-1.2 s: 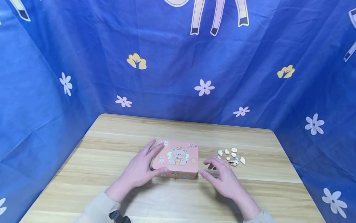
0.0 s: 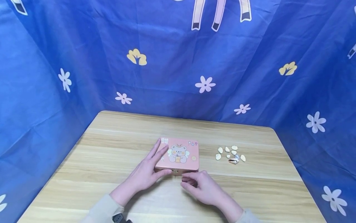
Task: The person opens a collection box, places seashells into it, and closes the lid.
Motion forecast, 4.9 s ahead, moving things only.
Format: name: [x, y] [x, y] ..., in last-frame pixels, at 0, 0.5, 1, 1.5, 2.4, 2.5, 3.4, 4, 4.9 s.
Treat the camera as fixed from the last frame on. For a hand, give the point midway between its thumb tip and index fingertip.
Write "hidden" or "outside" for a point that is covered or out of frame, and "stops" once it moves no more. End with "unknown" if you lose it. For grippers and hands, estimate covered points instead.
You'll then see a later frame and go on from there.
right hand: [172, 181] [168, 180] [167, 181] [167, 181] [164, 179] [163, 179] [164, 177] [165, 175] [167, 169]

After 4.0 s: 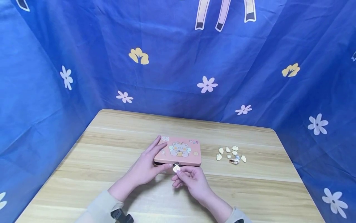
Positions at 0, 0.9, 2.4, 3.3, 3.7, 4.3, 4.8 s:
left hand: [160, 154] [157, 146] [155, 137] [156, 136] [156, 135] [156, 134] [157, 130]
right hand: [166, 174] [168, 169] [190, 150] [189, 144] [189, 142] [189, 139] [190, 135]

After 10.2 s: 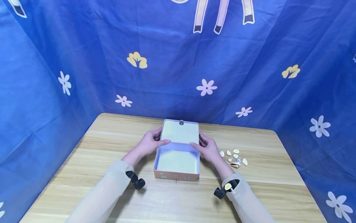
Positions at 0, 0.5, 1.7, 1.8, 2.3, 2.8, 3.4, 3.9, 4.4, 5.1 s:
left hand: [157, 134] [156, 132] [153, 151] [153, 152] [153, 157] stops
right hand: [186, 137] [186, 137] [191, 148] [192, 150] [199, 155] [208, 156] [212, 155] stops

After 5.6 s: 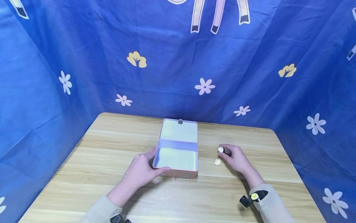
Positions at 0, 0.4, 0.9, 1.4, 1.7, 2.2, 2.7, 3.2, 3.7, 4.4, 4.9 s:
small white seashell: [220, 149] [220, 148] [214, 145] [204, 146] [197, 147] [185, 149] [177, 149] hidden hidden [168, 165] [168, 165]
right hand: [210, 150] [210, 148] [204, 146] [194, 147] [185, 148] [173, 151] [166, 151] [164, 154] [167, 151] [182, 148] [198, 150]

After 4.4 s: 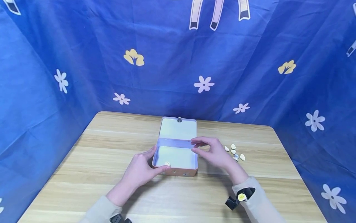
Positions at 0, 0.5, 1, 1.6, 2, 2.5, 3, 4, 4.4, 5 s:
small white seashell: [217, 160] [217, 160] [217, 160] [217, 159] [217, 159] [216, 158] [217, 153] [207, 145] [200, 144] [189, 145]
right hand: [182, 146] [197, 148] [206, 154] [207, 160] [206, 160] [205, 160] [206, 154] [195, 146] [188, 146] [176, 147]

